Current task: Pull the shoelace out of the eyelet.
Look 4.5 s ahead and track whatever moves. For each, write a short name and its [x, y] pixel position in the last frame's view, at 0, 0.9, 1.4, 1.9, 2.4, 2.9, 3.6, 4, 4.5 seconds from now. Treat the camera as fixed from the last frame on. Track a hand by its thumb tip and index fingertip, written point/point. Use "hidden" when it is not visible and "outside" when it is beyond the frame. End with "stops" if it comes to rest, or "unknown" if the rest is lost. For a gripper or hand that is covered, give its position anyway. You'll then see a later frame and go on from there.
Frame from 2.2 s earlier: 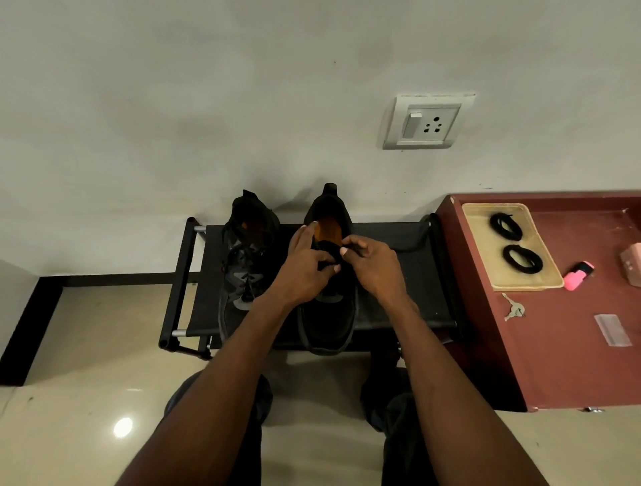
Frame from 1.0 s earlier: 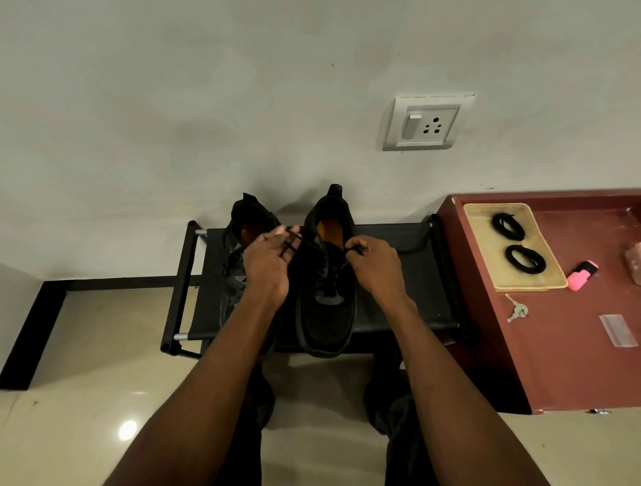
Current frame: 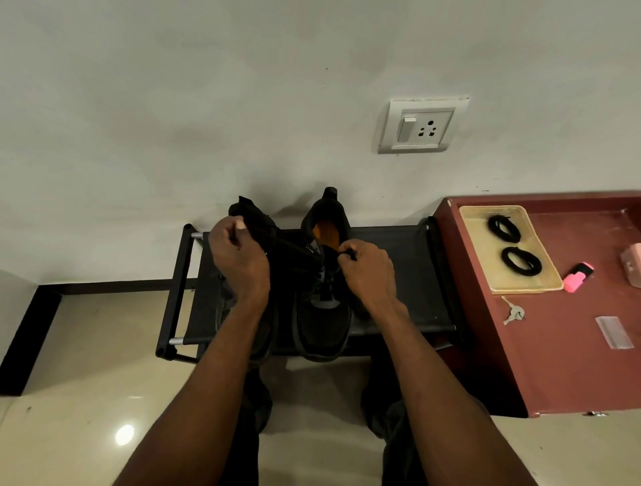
black shoelace: [277, 240] [303, 257] [323, 260] [300, 258] [322, 278] [326, 270] [339, 260] [326, 265] [359, 246]
left hand: [240, 225]/[237, 217] [275, 231]/[259, 209] [325, 258]/[324, 267] [270, 227]/[251, 200] [298, 257]/[289, 269] [311, 249]/[305, 263] stops
right hand: [345, 254]/[340, 246] [343, 255]/[338, 247] [341, 255]/[337, 246] [343, 255]/[337, 251] [344, 258]/[336, 249] [335, 258]/[331, 246] [358, 258]/[350, 256] [332, 262]/[324, 251] [383, 234]/[376, 227]

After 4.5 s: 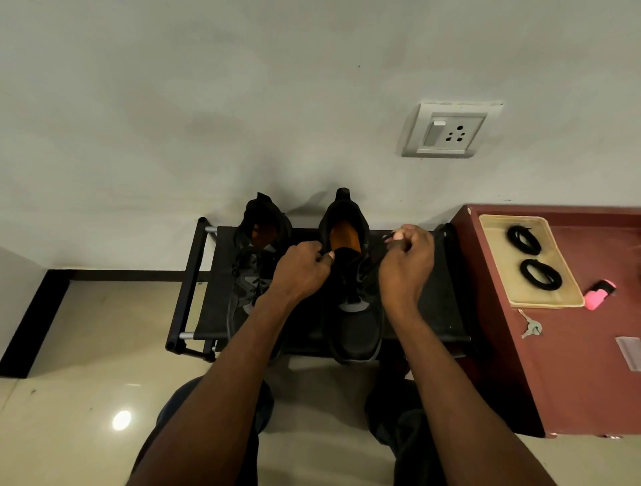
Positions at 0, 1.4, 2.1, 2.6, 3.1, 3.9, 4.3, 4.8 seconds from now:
black shoelace: [378, 251] [349, 266] [340, 270] [361, 261] [343, 286] [362, 259] [339, 274] [348, 264]
left hand: [331, 253]/[318, 267] [326, 249]/[317, 265] [326, 248]/[316, 264] [337, 248]/[319, 266] [316, 258]/[308, 274] [331, 253]/[316, 268] stops
right hand: [403, 239]/[396, 232] [357, 252]/[348, 254] [343, 259]/[336, 261] [367, 244]/[379, 248] [376, 259]/[385, 243] [378, 246]/[371, 242] [343, 274]/[337, 275] [353, 255]/[343, 243]

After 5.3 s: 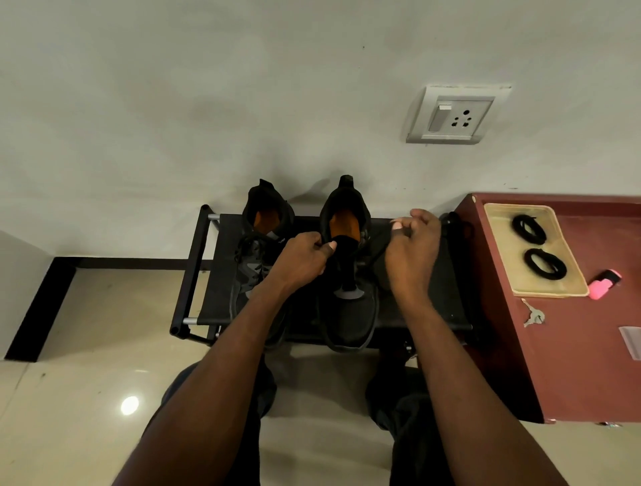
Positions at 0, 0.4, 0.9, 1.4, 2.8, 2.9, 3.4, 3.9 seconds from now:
black shoelace: [386, 240] [344, 263] [396, 228] [349, 257] [430, 248] [430, 248] [356, 274] [328, 261]
left hand: [333, 241]/[322, 255] [335, 241]/[326, 256] [335, 241]/[322, 254] [334, 239]/[325, 256] [344, 248]/[325, 262] [333, 248]/[320, 262] [363, 270]/[362, 257] [312, 258]/[314, 252]
right hand: [398, 227]/[390, 224] [347, 266]/[337, 257] [425, 221]/[422, 210] [355, 247]/[347, 245] [355, 249]/[373, 241] [373, 249]/[382, 234] [378, 254]/[378, 226] [373, 259]/[364, 249]

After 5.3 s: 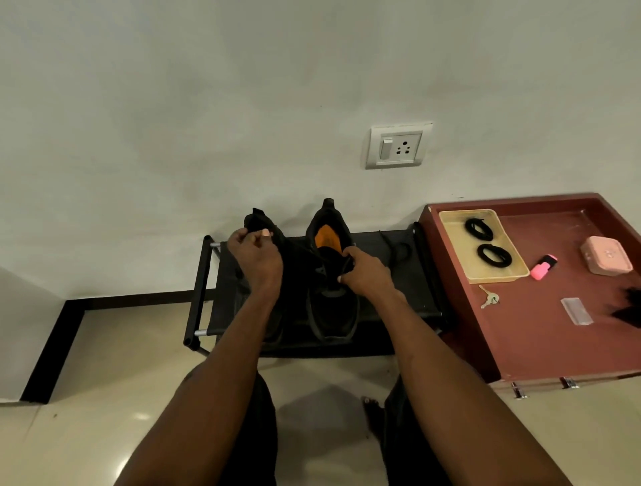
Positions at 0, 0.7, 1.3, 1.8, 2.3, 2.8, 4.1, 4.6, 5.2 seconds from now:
black shoelace: [292, 245] [287, 224] [332, 271] [274, 213] [329, 278] [335, 268] [324, 250] [335, 272] [287, 221]
left hand: [261, 231]/[259, 229] [264, 214]/[271, 211] [335, 274]/[337, 264] [248, 218]/[223, 204] [315, 261]/[305, 269] [340, 268]/[339, 262] [322, 247]/[325, 253] [337, 273]/[342, 264] [260, 209]/[261, 205]
right hand: [342, 278]/[344, 254] [339, 276]/[346, 250] [338, 278]/[343, 250] [337, 279]/[343, 258] [345, 262]/[355, 270] [341, 262]/[355, 263] [353, 261]/[352, 258] [347, 260]/[348, 260] [353, 261]/[353, 259]

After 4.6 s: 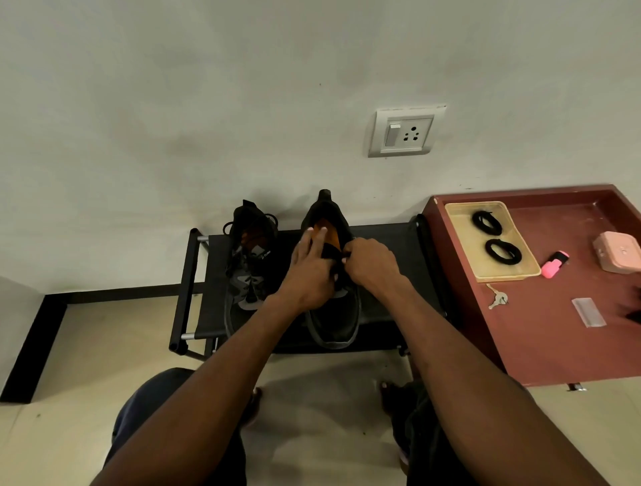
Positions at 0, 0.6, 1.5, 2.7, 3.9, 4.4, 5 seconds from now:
black shoelace: [333, 271] [280, 216] [280, 214] [332, 278] [344, 257] [325, 270] [340, 262]
left hand: [335, 272]/[340, 262] [249, 203]/[250, 197] [250, 199]/[256, 195] [335, 251]/[310, 268] [308, 257]/[302, 263] [315, 254]/[308, 267] [308, 254]/[301, 265]
right hand: [346, 257]/[347, 257] [353, 258]/[352, 256] [354, 258]/[350, 255] [340, 258]/[347, 258] [350, 261]/[346, 253] [328, 278]/[323, 264] [346, 252]/[336, 233]

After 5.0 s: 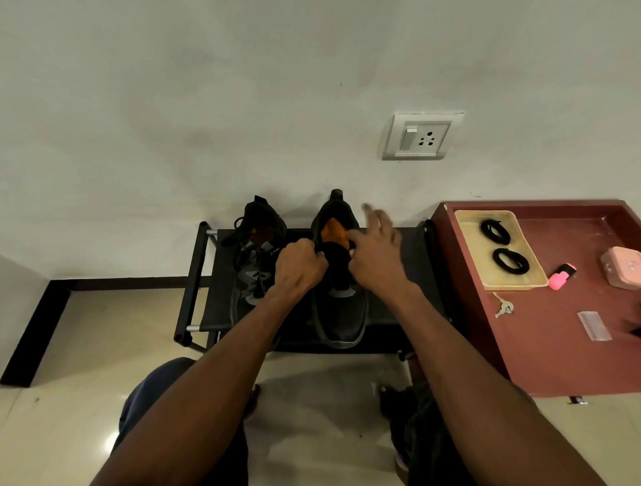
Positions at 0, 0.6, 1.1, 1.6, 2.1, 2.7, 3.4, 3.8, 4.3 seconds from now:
black shoelace: [350, 263] [405, 217] [333, 270] [398, 234] [341, 263] [409, 252] [409, 252] [333, 275] [364, 253]
left hand: [317, 253]/[311, 263] [312, 257]/[307, 265] [315, 253]/[308, 261] [312, 254]/[307, 262] [312, 253]/[306, 260] [319, 239]/[286, 271] [321, 263]/[315, 280] [328, 260]/[315, 277] [316, 265]/[311, 280]
right hand: [355, 253]/[346, 233] [427, 224]/[429, 209] [334, 273]/[331, 266] [416, 218]/[429, 196] [344, 258]/[338, 259] [345, 267]/[362, 247] [357, 266]/[375, 240] [338, 282]/[334, 270] [359, 275]/[357, 265]

